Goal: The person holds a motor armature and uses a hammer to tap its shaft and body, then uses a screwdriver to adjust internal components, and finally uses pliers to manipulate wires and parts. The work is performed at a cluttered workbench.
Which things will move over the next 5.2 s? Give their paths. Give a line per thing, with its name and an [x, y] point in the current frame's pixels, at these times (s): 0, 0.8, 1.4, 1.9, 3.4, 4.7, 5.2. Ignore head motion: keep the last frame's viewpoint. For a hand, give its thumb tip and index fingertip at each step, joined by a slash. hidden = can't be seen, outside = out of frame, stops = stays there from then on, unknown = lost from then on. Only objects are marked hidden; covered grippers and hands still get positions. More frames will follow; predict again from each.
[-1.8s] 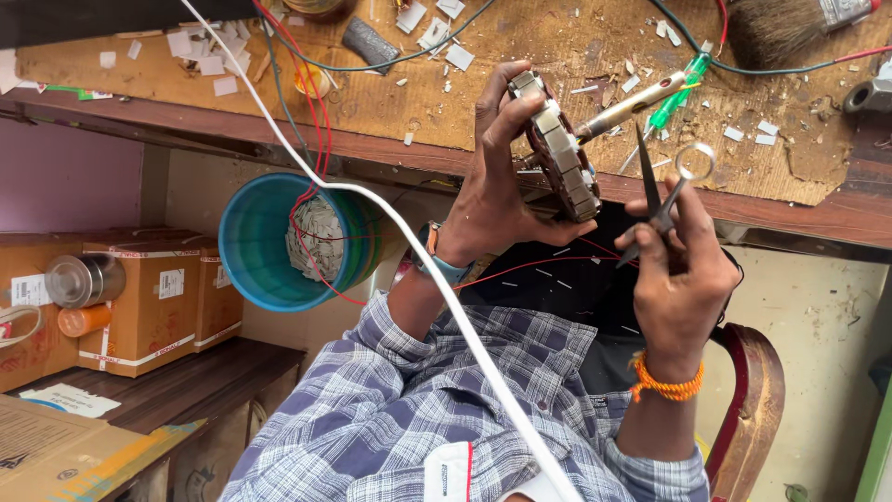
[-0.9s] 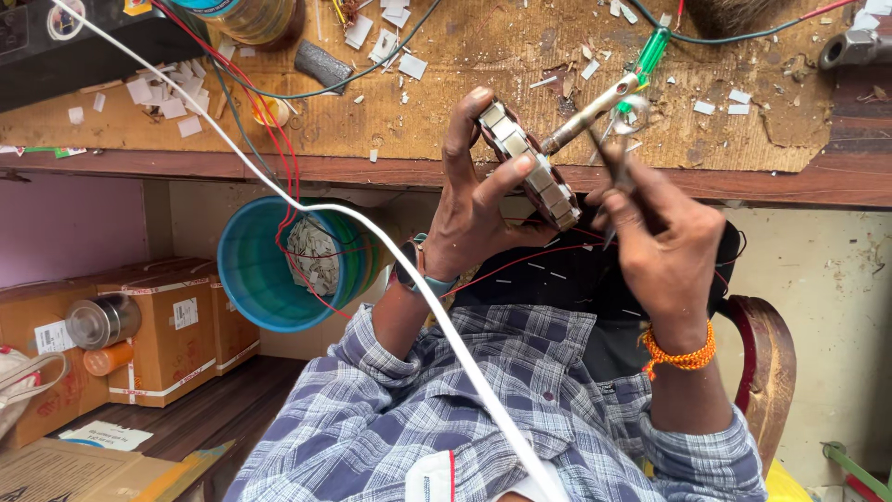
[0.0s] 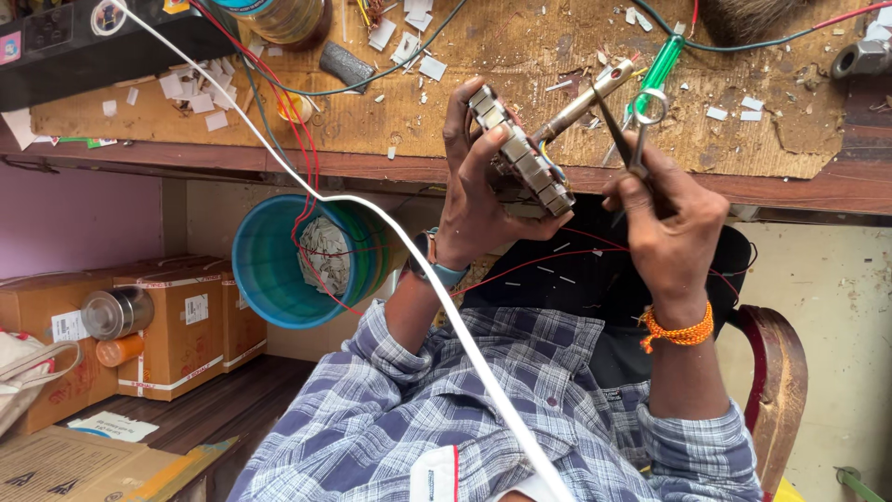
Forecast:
round motor armature with shaft: [523, 151] [528, 156] [534, 160] [532, 157] [523, 134] [518, 187] [529, 195]
metal scissors: [631, 165] [624, 181] [601, 196] [601, 187] [597, 179] [631, 199] [640, 199]
left hand: [571, 218]/[499, 136] [571, 228]/[480, 109] [583, 232]/[495, 111] [578, 230]/[489, 103] [559, 197]/[468, 81] [454, 166]/[544, 163] [489, 188]/[541, 181]
right hand: [613, 185]/[615, 142] [622, 199]/[620, 160] [608, 197]/[600, 172] [607, 183]/[603, 160] [602, 180]/[595, 159] [621, 195]/[615, 167] [630, 200]/[620, 173]

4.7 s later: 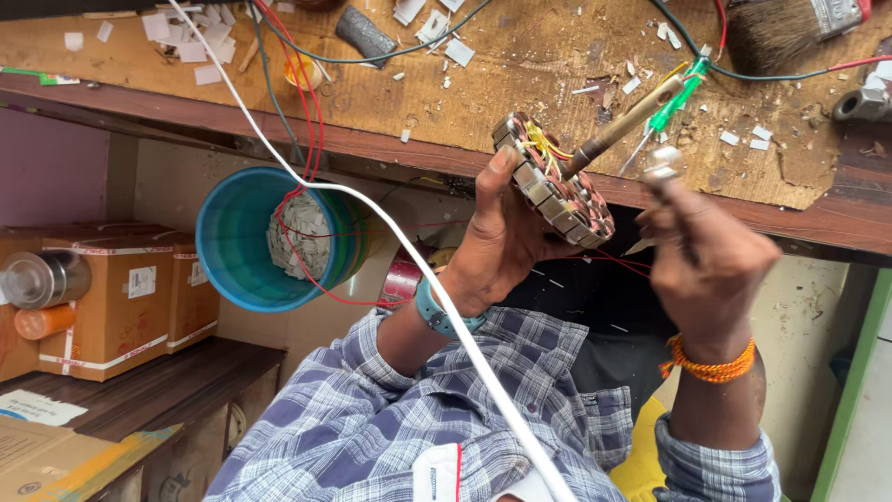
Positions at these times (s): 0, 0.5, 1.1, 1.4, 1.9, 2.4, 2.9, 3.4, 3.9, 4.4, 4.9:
round motor armature with shaft: [556, 181] [566, 191] [579, 190] [586, 185] [591, 192] [585, 179] [581, 180] [585, 173] [589, 173] [569, 170] [565, 178]
metal scissors: [669, 206] [679, 207] [699, 220] [643, 223] [649, 217] [663, 199] [673, 200] [673, 203] [675, 193] [683, 193] [684, 198]
left hand: [497, 151]/[580, 159] [533, 179]/[574, 178] [583, 228]/[527, 123] [626, 259]/[530, 124] [635, 270]/[562, 149] [622, 261]/[565, 153] [622, 254]/[559, 148] [621, 251]/[569, 152] [622, 247]/[538, 116] [591, 222]/[505, 99] [546, 188]/[524, 126]
right hand: [658, 201]/[658, 172] [667, 207]/[662, 179] [695, 215]/[692, 192] [658, 220]/[656, 195] [657, 213]/[653, 185] [656, 204]/[657, 176] [659, 205]/[666, 176] [663, 218]/[677, 185] [661, 212]/[678, 178] [660, 206]/[670, 177] [664, 208]/[671, 183]

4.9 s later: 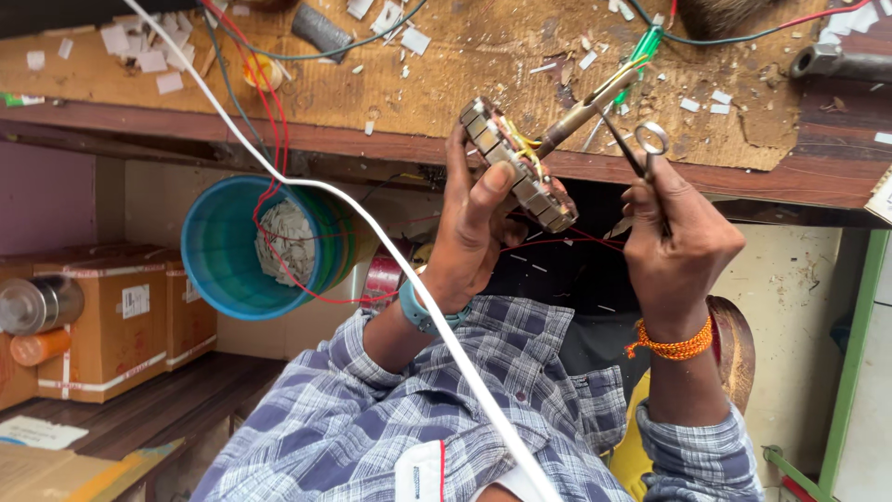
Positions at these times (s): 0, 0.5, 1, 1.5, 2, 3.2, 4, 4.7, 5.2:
round motor armature with shaft: [521, 163] [530, 172] [536, 181] [536, 184] [544, 191] [548, 201] [534, 202] [521, 177] [544, 199]
metal scissors: [643, 174] [664, 192] [632, 191] [635, 200] [646, 194] [638, 184] [660, 190] outside [872, 22]
left hand: [498, 174]/[480, 115] [478, 162]/[534, 169] [506, 172]/[517, 141] [512, 182]/[504, 133] [515, 190]/[523, 153] [533, 205]/[517, 147] [516, 196]/[517, 151] [474, 182]/[533, 162] [568, 295]/[487, 129]
right hand: [625, 186]/[628, 160] [663, 191]/[670, 177] [642, 189]/[650, 159] [648, 197]/[642, 170] [646, 193]/[640, 170] [646, 182]/[645, 156] [664, 181]/[654, 171] outside [635, 199]/[641, 132]

